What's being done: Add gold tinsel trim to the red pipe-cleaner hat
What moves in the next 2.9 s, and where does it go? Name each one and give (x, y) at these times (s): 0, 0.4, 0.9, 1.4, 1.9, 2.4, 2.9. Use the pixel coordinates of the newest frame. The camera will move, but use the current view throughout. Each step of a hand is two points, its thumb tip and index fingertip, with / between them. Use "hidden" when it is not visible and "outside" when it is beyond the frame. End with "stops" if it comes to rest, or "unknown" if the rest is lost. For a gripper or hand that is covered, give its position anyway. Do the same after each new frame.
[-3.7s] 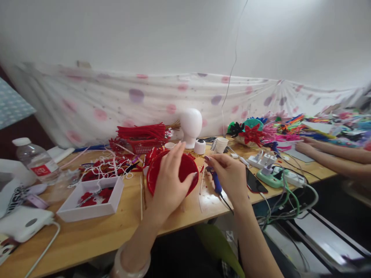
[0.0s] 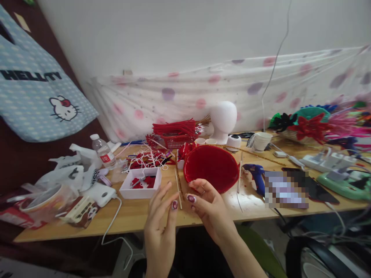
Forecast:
left hand: (175, 204)/(177, 193) (177, 204)/(178, 195) (179, 210)/(187, 201) (181, 213)/(189, 205) (189, 212)/(188, 205) (176, 203)/(169, 211) (180, 180)/(165, 166)
right hand: (188, 200)/(194, 185) (184, 205)/(192, 188) (187, 213)/(194, 193) (188, 216)/(197, 194) (187, 214)/(196, 199) (236, 176)/(239, 189) (233, 160)/(230, 159)

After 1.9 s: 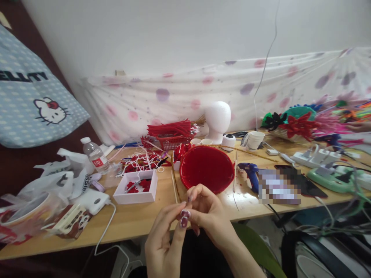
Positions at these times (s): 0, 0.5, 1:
left hand: (185, 216)/(185, 209) (172, 206)/(165, 215) (176, 182)/(160, 168)
right hand: (183, 218)/(193, 202) (232, 175)/(235, 189) (228, 159)/(225, 158)

